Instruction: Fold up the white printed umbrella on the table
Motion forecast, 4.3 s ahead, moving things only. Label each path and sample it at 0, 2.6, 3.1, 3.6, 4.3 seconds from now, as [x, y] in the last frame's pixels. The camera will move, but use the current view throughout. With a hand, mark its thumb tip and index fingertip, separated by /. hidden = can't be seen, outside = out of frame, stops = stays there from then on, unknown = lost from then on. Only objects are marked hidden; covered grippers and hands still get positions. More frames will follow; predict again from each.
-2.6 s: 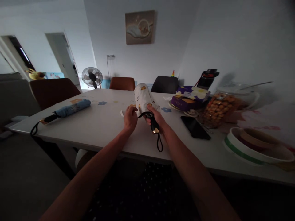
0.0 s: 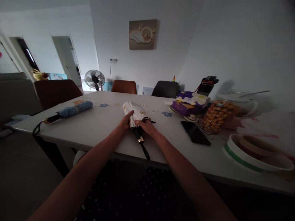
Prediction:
white printed folding umbrella: [135, 117] [142, 116] [140, 115] [138, 115] [134, 119]
left hand: [134, 111]/[138, 111] [126, 117]/[127, 112] [128, 113]/[131, 109] [134, 110]/[136, 113] [126, 107]/[131, 107]
right hand: [135, 120]/[135, 119] [145, 115]/[143, 123] unknown

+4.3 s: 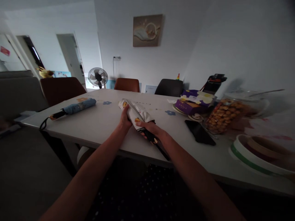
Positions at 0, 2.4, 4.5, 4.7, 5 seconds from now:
white printed folding umbrella: [137, 117] [147, 120] [136, 116] [138, 115] [144, 113]
left hand: [129, 105]/[135, 105] [141, 102]/[142, 99] [122, 107]/[124, 106] [119, 108]/[120, 107] [142, 110]/[141, 111]
right hand: [136, 123]/[139, 129] [141, 120]/[142, 125] [141, 120]/[144, 126] [142, 118]/[145, 125] [141, 121]/[144, 125]

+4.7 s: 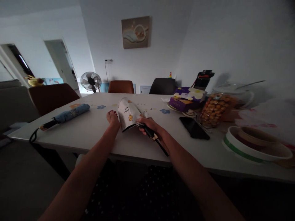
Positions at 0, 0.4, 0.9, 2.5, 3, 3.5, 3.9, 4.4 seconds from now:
white printed folding umbrella: [131, 117] [138, 114] [134, 114] [139, 116] [139, 116] [143, 117] [138, 117] [137, 115]
left hand: [113, 112]/[114, 110] [136, 111]/[135, 112] [133, 107]/[138, 107] [157, 124]/[161, 120] [160, 123]/[161, 122] [147, 105]/[146, 105] [124, 113]/[122, 114] [125, 122]/[120, 117]

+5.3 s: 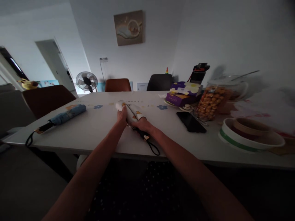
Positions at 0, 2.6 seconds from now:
left hand: [125, 105]/[126, 108] [147, 103]/[146, 103]

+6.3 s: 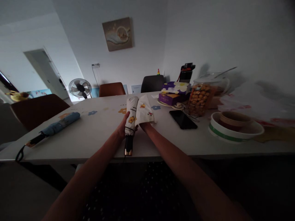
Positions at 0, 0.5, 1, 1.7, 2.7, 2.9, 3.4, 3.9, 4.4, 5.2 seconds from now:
white printed folding umbrella: [132, 118] [130, 123] [123, 128] [121, 126] [122, 129] [119, 129] [117, 131] [119, 130] [120, 132] [124, 132]
left hand: [129, 112]/[139, 116] [136, 118]/[139, 121] [122, 114]/[125, 112] [122, 128]/[120, 117] [121, 132]/[121, 119] [119, 131]/[119, 120] [110, 136]/[118, 127] [109, 133]/[114, 118] [110, 137]/[114, 123] [121, 136]/[120, 131]

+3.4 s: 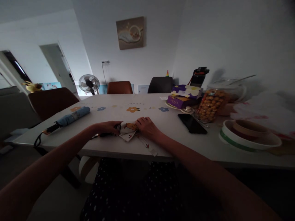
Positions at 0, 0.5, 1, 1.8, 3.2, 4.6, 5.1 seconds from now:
white printed folding umbrella: [126, 129] [128, 127] [128, 130] [133, 130] [135, 135] [149, 178] [153, 187]
left hand: [119, 133]/[127, 124] [118, 130]/[124, 116] [119, 134]/[124, 121] [129, 134]/[129, 129] [136, 145]/[136, 140] [135, 187]/[142, 175] [144, 204]/[148, 173]
right hand: [138, 126]/[136, 125] [143, 128]/[139, 122] [141, 127]/[138, 125] [148, 129]/[140, 120] [151, 132]/[144, 126] [120, 145]/[122, 146] [134, 164]/[141, 167]

